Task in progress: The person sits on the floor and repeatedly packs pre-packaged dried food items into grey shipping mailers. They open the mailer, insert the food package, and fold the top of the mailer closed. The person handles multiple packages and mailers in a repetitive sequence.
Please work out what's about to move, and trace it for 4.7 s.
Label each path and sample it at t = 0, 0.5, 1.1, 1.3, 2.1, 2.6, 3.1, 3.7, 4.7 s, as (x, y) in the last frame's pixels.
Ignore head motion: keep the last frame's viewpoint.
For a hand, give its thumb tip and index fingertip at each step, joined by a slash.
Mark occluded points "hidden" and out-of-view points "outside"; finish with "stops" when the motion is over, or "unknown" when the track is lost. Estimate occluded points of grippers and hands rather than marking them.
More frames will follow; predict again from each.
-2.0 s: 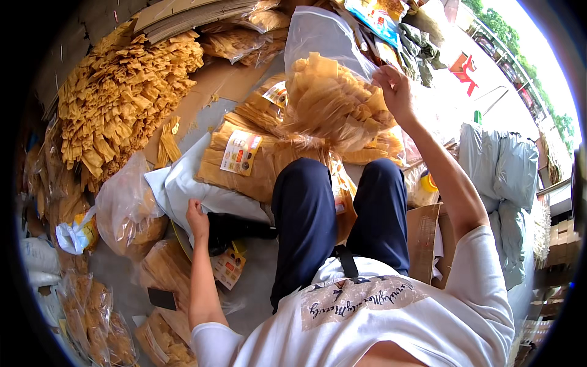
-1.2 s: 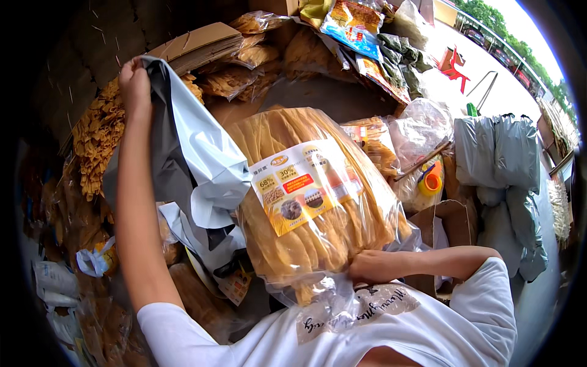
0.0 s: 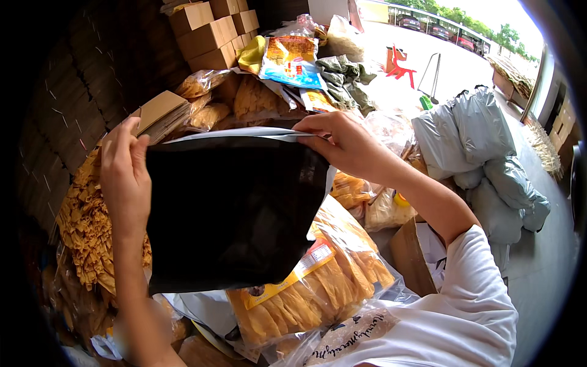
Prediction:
clear bag of dried tofu sticks: (316, 275) (316, 275) (316, 275) (316, 275) (316, 275) (316, 275) (316, 275) (313, 301) (268, 229)
grey shipping mailer: (234, 202) (263, 226) (269, 214) (250, 189) (188, 236) (251, 163) (277, 217) (277, 231) (282, 203)
left hand: (151, 142)/(140, 125) (190, 205)/(193, 200) (180, 242)/(184, 231) (178, 214)/(181, 214) (212, 237)/(215, 236) (183, 208)/(190, 211) (220, 291)/(225, 289) (248, 302)/(251, 294) (177, 232)/(181, 222)
right hand: (305, 140)/(300, 134) (349, 145)/(321, 138) (358, 170)/(346, 168) (319, 142)/(310, 134) (311, 169)/(309, 172) (324, 157)/(321, 157) (372, 216)/(363, 208) (388, 219)/(383, 212) (383, 142)/(377, 135)

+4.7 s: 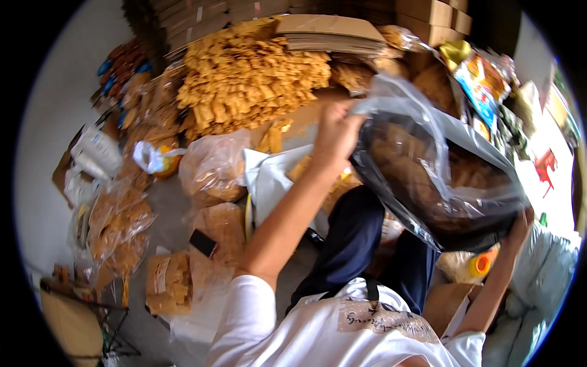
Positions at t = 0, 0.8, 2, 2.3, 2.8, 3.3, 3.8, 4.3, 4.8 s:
clear bag of dried tofu sticks: (436, 179) (477, 189) (431, 212) (481, 205) (457, 196) (455, 179) (431, 184) (450, 197) (510, 180)
grey shipping mailer: (440, 174) (430, 201) (416, 210) (432, 215) (428, 208) (421, 193) (412, 194) (411, 204) (449, 190)
left hand: (362, 117)/(371, 114) (385, 108)/(389, 108) (433, 117)/(432, 114) (434, 156)/(447, 140) (425, 287)/(431, 267) (413, 261)/(436, 221) (421, 256)/(436, 233) (372, 193)/(366, 181) (424, 124)/(423, 117)
right hand: (516, 206)/(515, 198) (483, 259)/(481, 253) (417, 169)/(427, 176) (441, 193)/(445, 183) (438, 288)/(442, 283) (443, 264)/(443, 263) (425, 272)/(428, 264) (428, 239)/(445, 208) (497, 194)/(494, 177)

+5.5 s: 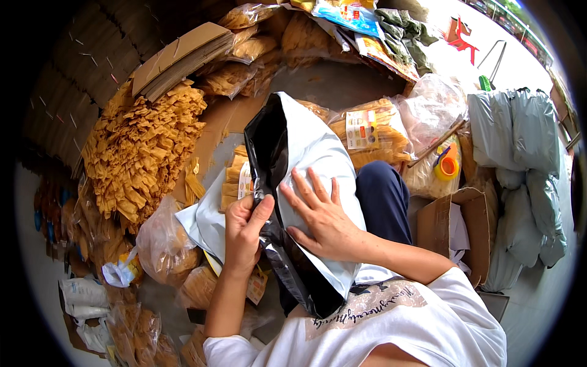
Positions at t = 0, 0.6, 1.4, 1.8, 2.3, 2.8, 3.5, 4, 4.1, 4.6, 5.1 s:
grey shipping mailer: (307, 197) (306, 195) (311, 187) (316, 193) (319, 195) (315, 192) (317, 190) (316, 200) (317, 192) (323, 196) (312, 207)
left hand: (268, 194)/(266, 213) (313, 167)/(296, 187) (343, 186)/(341, 186) (339, 196)/(342, 192) (342, 194)/(344, 195) (348, 195)/(349, 198) (349, 192)/(351, 196) (356, 197)/(359, 193) (351, 201)/(353, 197) (353, 199)/(354, 199) (323, 271)/(313, 262)
right hand: (296, 228)/(290, 185) (300, 222)/(292, 193) (351, 211)/(339, 205) (305, 129)/(299, 123) (293, 127)/(297, 111) (305, 124)/(306, 114) (372, 99)/(370, 103) (299, 140)/(308, 118) (315, 130)/(322, 117) (335, 137)/(342, 144) (353, 153)/(359, 149)

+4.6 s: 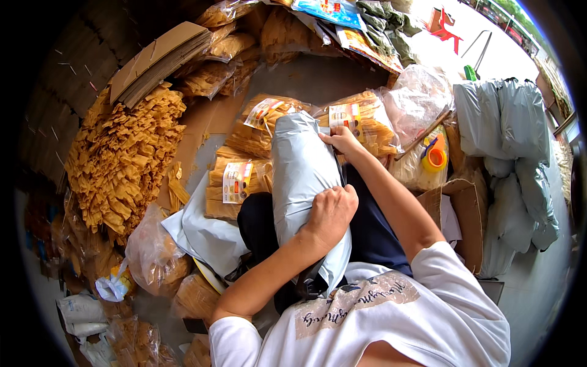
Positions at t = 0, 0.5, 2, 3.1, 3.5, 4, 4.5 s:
grey shipping mailer: (309, 197) (299, 209) (302, 209) (324, 188) (342, 191) (372, 189) (403, 177)
left hand: (341, 200)/(343, 200) (316, 280)/(305, 270) (344, 246)/(338, 217) (300, 190)/(288, 168) (325, 188)/(305, 159) (338, 188)/(348, 189) (389, 183)/(371, 173)
right hand: (318, 135)/(325, 141) (339, 151)/(344, 146) (455, 254)/(458, 246) (343, 177)/(340, 150) (368, 174)/(367, 158) (422, 186)/(407, 182) (443, 150)/(435, 156)

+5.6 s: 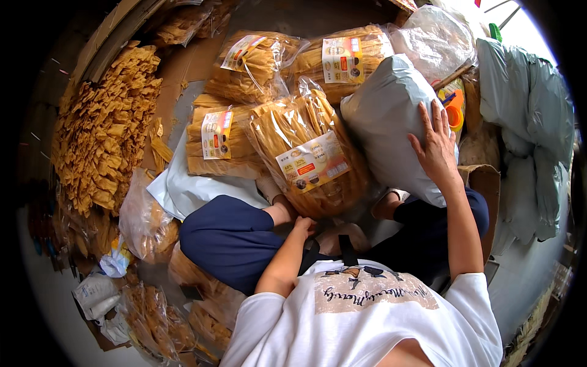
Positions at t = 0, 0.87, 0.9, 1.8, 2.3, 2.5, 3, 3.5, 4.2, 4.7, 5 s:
grey shipping mailer: (396, 128) (408, 111) stops
clear bag of dried tofu sticks: (307, 154) (330, 165) (329, 167) (312, 179) (328, 222) (347, 200) (347, 197) (344, 197) (342, 202) (340, 196) (340, 195)
grey shipping mailer: (193, 188) (193, 188) (193, 188) (193, 188) (193, 188) (193, 188) (215, 196) (208, 195) hidden hidden hidden
left hand: (315, 222)/(307, 215) (325, 186)/(324, 185) (321, 180)/(321, 179) (264, 147)/(266, 131) (268, 199)/(269, 188) (213, 196)/(211, 189) (253, 220)/(251, 216) (249, 222)/(247, 219) (277, 189)/(276, 182) (285, 174)/(283, 167) (273, 168)/(270, 163)
right hand: (414, 136)/(423, 104) (397, 183)/(394, 171) (396, 195)/(393, 177) (369, 164)/(361, 149) (378, 184)/(382, 172) (389, 176)/(389, 174) (393, 180)/(393, 177) (390, 182)/(389, 179) (368, 189)/(372, 180) stops

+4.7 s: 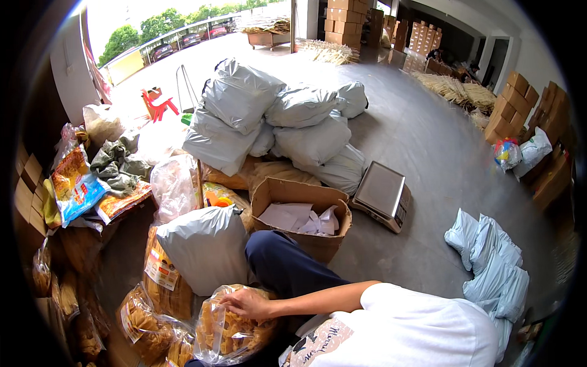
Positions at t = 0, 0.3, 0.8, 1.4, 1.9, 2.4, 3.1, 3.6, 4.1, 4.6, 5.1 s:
clear bag of dried tofu sticks: (234, 326) (233, 325) (236, 322) (206, 326) (192, 341) (222, 335) (217, 340) stops
grey shipping mailer: hidden hidden outside outside outside hidden (131, 328) (142, 312) (118, 302) (137, 291) (137, 306)
left hand: (229, 352)/(225, 351) (225, 358)/(222, 358) outside unknown
right hand: (227, 307)/(222, 302) (228, 306)/(223, 303) (231, 304)/(225, 298) (155, 310)/(157, 310) (253, 341)/(249, 353) (328, 319)/(310, 332) (102, 236)/(88, 233) (146, 235)/(136, 241) (123, 233)/(115, 233) (155, 256)/(158, 259) (170, 244)/(157, 243)

